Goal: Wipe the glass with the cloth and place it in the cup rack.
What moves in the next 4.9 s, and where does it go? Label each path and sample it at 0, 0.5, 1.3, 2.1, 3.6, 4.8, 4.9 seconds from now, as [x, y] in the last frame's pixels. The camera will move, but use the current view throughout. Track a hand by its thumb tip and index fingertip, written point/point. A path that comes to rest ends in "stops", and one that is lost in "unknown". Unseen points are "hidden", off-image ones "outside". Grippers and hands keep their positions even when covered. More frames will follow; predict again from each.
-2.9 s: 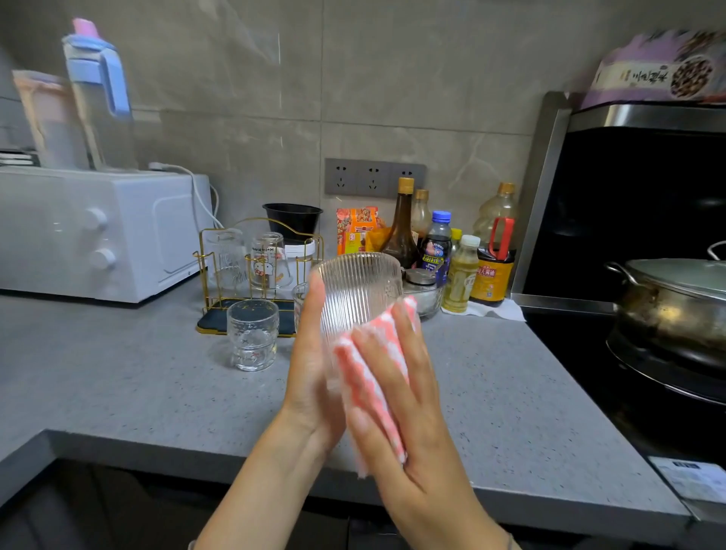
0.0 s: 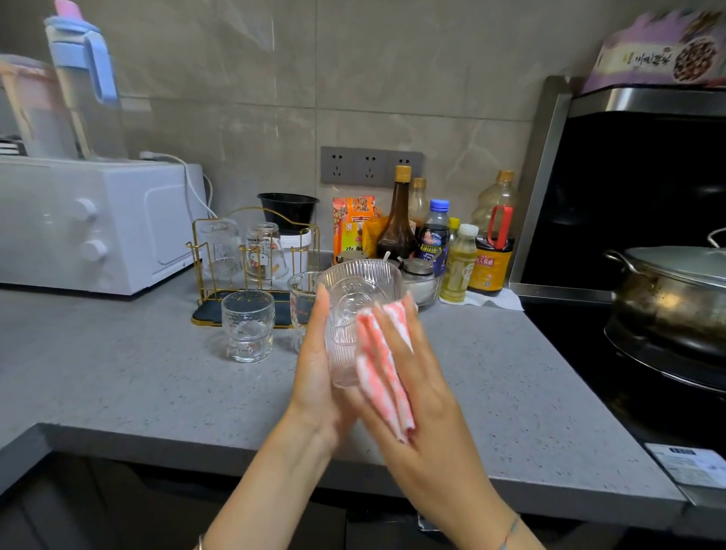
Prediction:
ribbed clear glass: [361, 320] [380, 364] [395, 391] [395, 383] [405, 362] [399, 357] [398, 361]
pink and white striped cloth: [385, 363] [421, 290] [406, 389] [399, 375] [409, 369] [406, 374] [406, 374]
left hand: [327, 294]/[377, 310] [381, 335]/[399, 325] [350, 317]/[413, 363] [377, 348]/[374, 339] [365, 315]/[403, 345] [374, 311]/[374, 314] [373, 319]/[373, 321]
right hand: [337, 395]/[363, 305] [405, 271]/[383, 276] [403, 427]/[386, 410] [381, 398]/[356, 373] [395, 394]/[379, 365] [385, 410]/[363, 371] [389, 424]/[360, 374]

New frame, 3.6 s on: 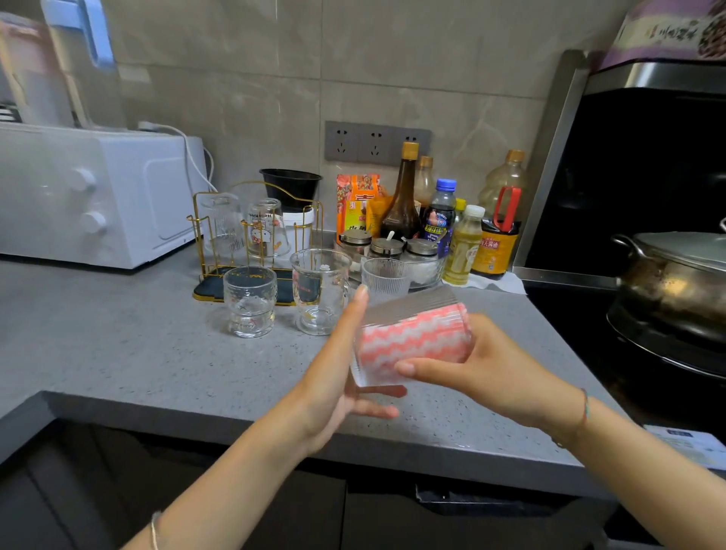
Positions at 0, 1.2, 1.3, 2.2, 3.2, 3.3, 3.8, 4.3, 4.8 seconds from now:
left hand: [370, 289]/[407, 322] [379, 285]/[378, 291] [378, 293]/[377, 297] [393, 318]/[381, 306] [405, 341]/[380, 293] [406, 361]/[379, 287] [373, 286]/[387, 297] [409, 350]/[388, 276] [375, 290]/[382, 290]
right hand: [399, 369]/[383, 339] [388, 384]/[367, 346] [392, 398]/[363, 349] [395, 387]/[369, 344] [403, 355]/[369, 323] [407, 350]/[376, 319] [389, 367]/[370, 320] [422, 351]/[386, 318] [390, 377]/[365, 337]

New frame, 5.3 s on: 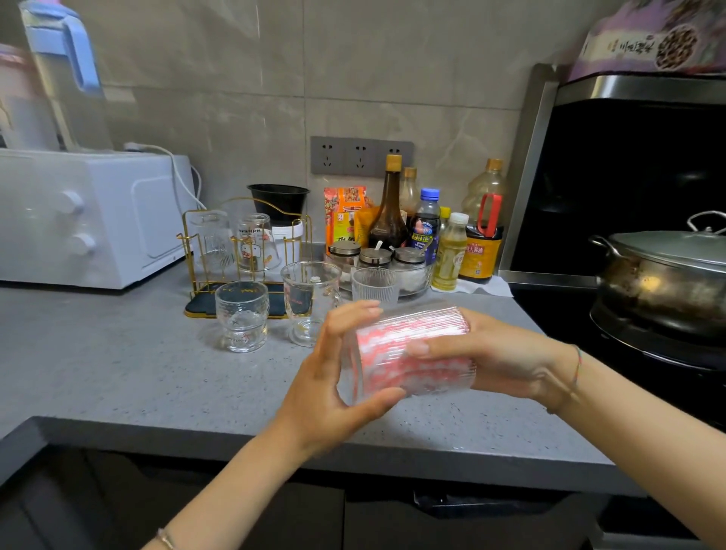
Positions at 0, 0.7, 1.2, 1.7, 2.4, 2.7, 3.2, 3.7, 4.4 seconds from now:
ribbed clear glass: [411, 353] [382, 400] [368, 343] [366, 317] [361, 308] [350, 290] [362, 316] [368, 354] [377, 357]
pink and white striped cloth: [413, 352] [438, 350] [386, 311] [382, 333] [383, 301] [381, 315] [394, 294] [444, 278] [415, 318]
left hand: [395, 382]/[383, 306] [384, 355]/[410, 371] [345, 287]/[398, 305] [337, 277]/[400, 314] [338, 265]/[408, 297] [317, 250]/[397, 289] [345, 273]/[402, 293] [360, 326]/[381, 332] [370, 317]/[407, 335]
right hand: [406, 358]/[372, 338] [428, 364]/[396, 351] [375, 331]/[356, 298] [371, 381]/[354, 334] [371, 340]/[356, 295] [373, 360]/[356, 317] [396, 303]/[371, 264] [456, 243]/[419, 253] [380, 291]/[399, 324]

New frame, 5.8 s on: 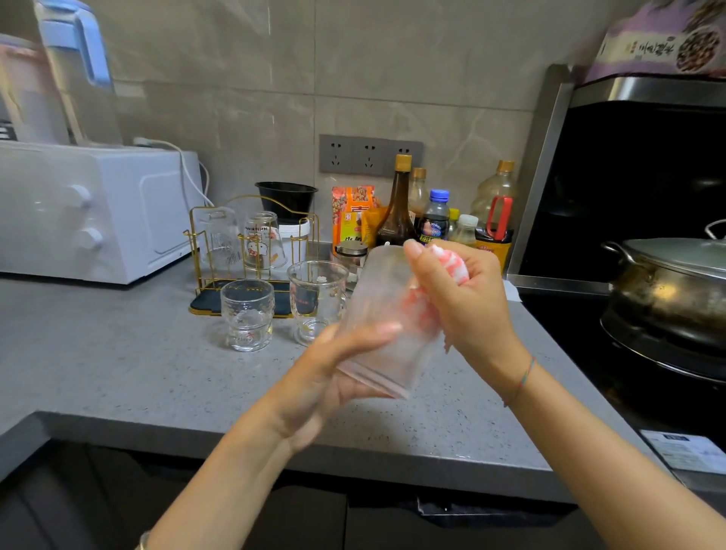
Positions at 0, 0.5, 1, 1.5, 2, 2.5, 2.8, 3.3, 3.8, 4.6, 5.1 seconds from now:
ribbed clear glass: [391, 321] [398, 317] [394, 332] [402, 326] [400, 319] [407, 314] [404, 320] [415, 313] [399, 314] [379, 366] [405, 349]
pink and white striped cloth: [439, 284] [441, 284] [441, 295] [434, 295] [457, 280] [435, 284] [448, 281] [446, 277] [442, 307] [444, 384] [444, 384]
left hand: [404, 343]/[417, 313] [428, 335]/[410, 301] [396, 328]/[433, 326] [446, 358]/[401, 283] [379, 302]/[440, 312] [460, 368]/[402, 264] [416, 349]/[430, 310] [444, 344]/[399, 258] [370, 295]/[435, 307] [360, 329]/[396, 357] [332, 287]/[408, 336]
right hand: [403, 244]/[425, 293] [408, 255]/[430, 294] [417, 251]/[425, 301] [404, 260]/[431, 307] [430, 246]/[444, 292] [396, 254]/[421, 291] [405, 248]/[441, 291] [409, 245]/[432, 283] [432, 247]/[424, 293] [431, 339]/[435, 330] [406, 362]/[401, 306]

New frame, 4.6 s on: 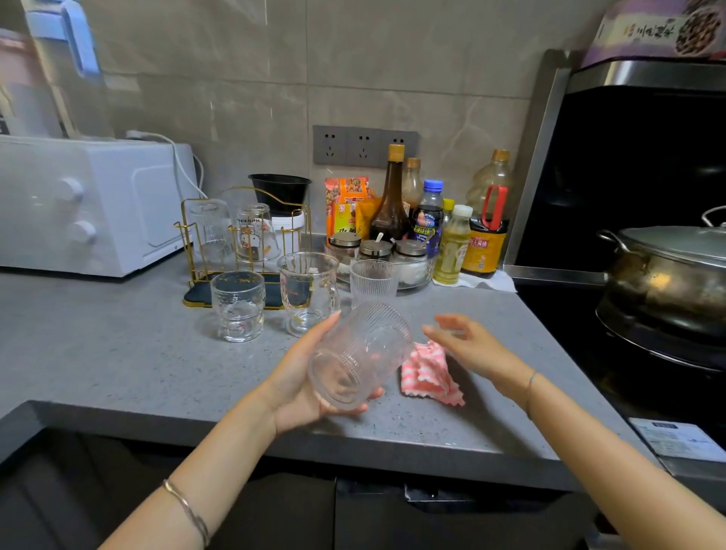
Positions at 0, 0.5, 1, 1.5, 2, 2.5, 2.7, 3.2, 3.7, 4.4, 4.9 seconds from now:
ribbed clear glass: [360, 354] [380, 335] [338, 272] [306, 191] [306, 156] [300, 207] [295, 221] [297, 233] stops
left hand: [344, 318]/[382, 346] [316, 276]/[393, 325] [318, 247]/[345, 268] [287, 150]/[305, 201] [267, 186]/[267, 181] [260, 190]/[267, 181] [259, 191]/[267, 181] [260, 191]/[267, 182] [259, 188]/[261, 172] [257, 302]/[228, 261] [264, 316]/[224, 280]
right hand: [419, 328]/[425, 320] [389, 350]/[386, 295] [329, 280]/[340, 222] [300, 185]/[306, 157] [309, 155]/[309, 132] [297, 203]/[305, 186] [296, 220]/[299, 200] [296, 231]/[302, 208] [306, 218]/[313, 197] [274, 255]/[272, 226] [302, 285]/[300, 256]

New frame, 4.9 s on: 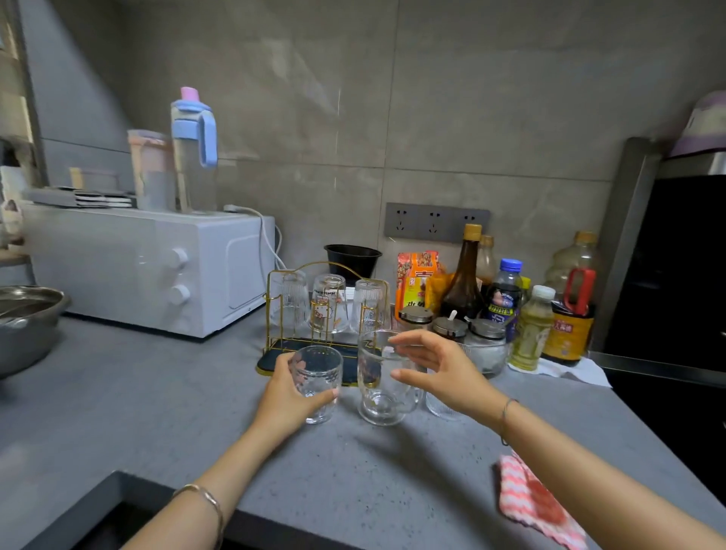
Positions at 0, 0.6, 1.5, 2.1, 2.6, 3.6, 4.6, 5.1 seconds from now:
pink and white striped cloth: [535, 501] [535, 501] [539, 481] [477, 401] [471, 410] [494, 394] [525, 407] [483, 434]
short patterned clear glass: [315, 383] [408, 440] [481, 450] [485, 456] [472, 442] [481, 423] [500, 437] [478, 398]
left hand: [341, 398]/[302, 354] [435, 455]/[404, 393] [504, 440]/[477, 412] [464, 395]/[528, 422] [438, 378]/[504, 408] [488, 374]/[498, 367] [471, 382]/[518, 385] [489, 361]/[486, 369]
right hand: [390, 373]/[388, 341] [497, 454]/[531, 458] [545, 465]/[547, 472] [490, 431]/[474, 386] [492, 476]/[468, 440] [491, 423]/[479, 360] [541, 378]/[524, 323] [488, 472]/[476, 397]

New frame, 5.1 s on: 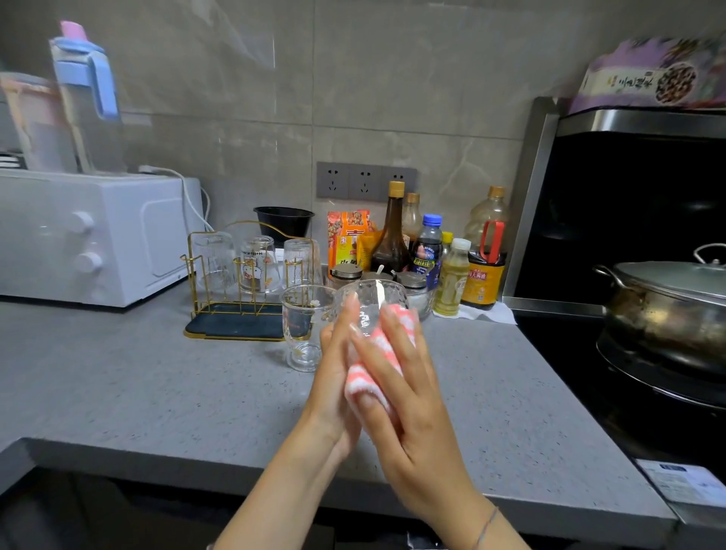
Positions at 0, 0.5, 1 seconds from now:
pink and white striped cloth: [379, 359] [420, 340] [388, 361]
short patterned clear glass: [372, 329] [392, 366] [375, 334]
left hand: [367, 290]/[384, 306] [387, 313]/[417, 323] [345, 297]/[416, 314]
right hand: [358, 379]/[351, 319] [415, 297]/[408, 255] [366, 379]/[382, 328]

